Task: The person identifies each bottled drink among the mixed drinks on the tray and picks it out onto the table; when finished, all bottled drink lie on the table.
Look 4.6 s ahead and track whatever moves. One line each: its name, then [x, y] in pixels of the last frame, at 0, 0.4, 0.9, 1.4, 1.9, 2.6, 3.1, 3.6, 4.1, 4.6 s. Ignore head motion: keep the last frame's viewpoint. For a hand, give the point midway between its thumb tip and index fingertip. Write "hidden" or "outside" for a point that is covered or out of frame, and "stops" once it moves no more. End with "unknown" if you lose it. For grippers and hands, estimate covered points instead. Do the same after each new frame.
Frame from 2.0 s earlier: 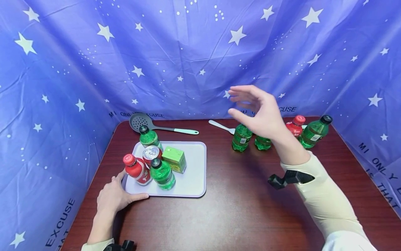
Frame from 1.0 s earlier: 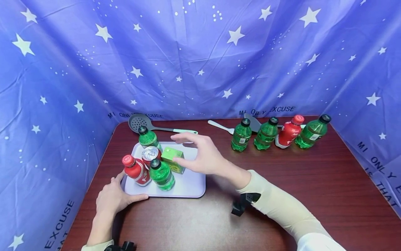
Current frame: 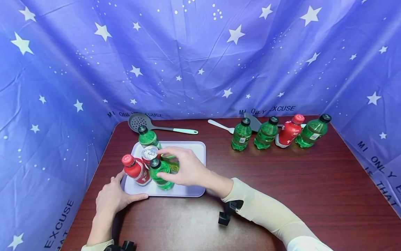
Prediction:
green soda bottle with black cap: [162, 175] [162, 175] [162, 174] [162, 177] [173, 172] [207, 154] [226, 153] [239, 156] [248, 155] [249, 156]
right hand: [159, 166] [156, 167] [155, 171] [157, 174] [169, 171] [206, 153] [228, 149] [242, 151] [252, 151] [252, 151]

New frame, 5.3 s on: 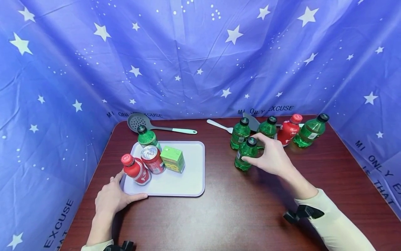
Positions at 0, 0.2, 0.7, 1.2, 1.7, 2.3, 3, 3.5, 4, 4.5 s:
right hand: [249, 150] [248, 151] [247, 144] [231, 131] [195, 131] [155, 143] [136, 160] [131, 165] [126, 165] [126, 173]

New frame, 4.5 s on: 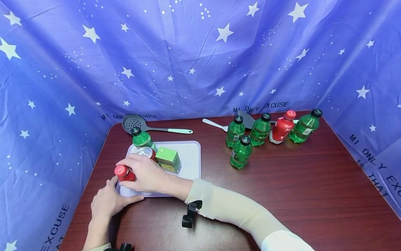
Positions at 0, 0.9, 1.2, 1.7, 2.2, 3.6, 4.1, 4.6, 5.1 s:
red bottle with red cap: [128, 176] [130, 179] [136, 174] [160, 162] [187, 162] [239, 168] [259, 164] [265, 151] [266, 149]
right hand: [121, 176] [128, 180] [133, 176] [157, 165] [185, 162] [244, 167] [266, 162] [273, 148] [274, 145]

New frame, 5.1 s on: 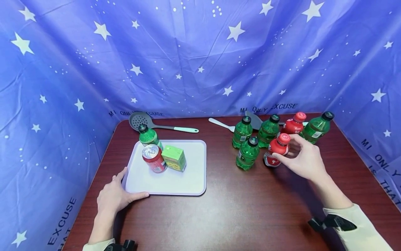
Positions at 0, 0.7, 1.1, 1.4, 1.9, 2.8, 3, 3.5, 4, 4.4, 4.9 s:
right hand: [282, 147] [282, 148] [281, 148] [282, 145] [286, 115] [205, 73] [181, 69] [141, 90] [139, 118] [142, 128] [145, 133]

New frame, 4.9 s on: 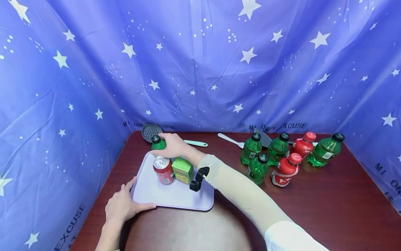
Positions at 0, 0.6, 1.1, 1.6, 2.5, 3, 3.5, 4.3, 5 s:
green soda bottle with black cap: [160, 148] [165, 140] [179, 117] [210, 103] [283, 99] [327, 101] [341, 123] [334, 146] [325, 159]
right hand: [156, 144] [161, 133] [174, 107] [206, 97] [285, 89] [335, 89] [352, 110] [343, 139] [331, 150]

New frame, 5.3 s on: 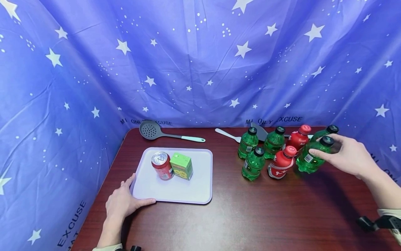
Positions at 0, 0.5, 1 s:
green soda bottle with black cap: [315, 155] [311, 160] [310, 162]
right hand: [321, 145] [316, 152] [313, 155]

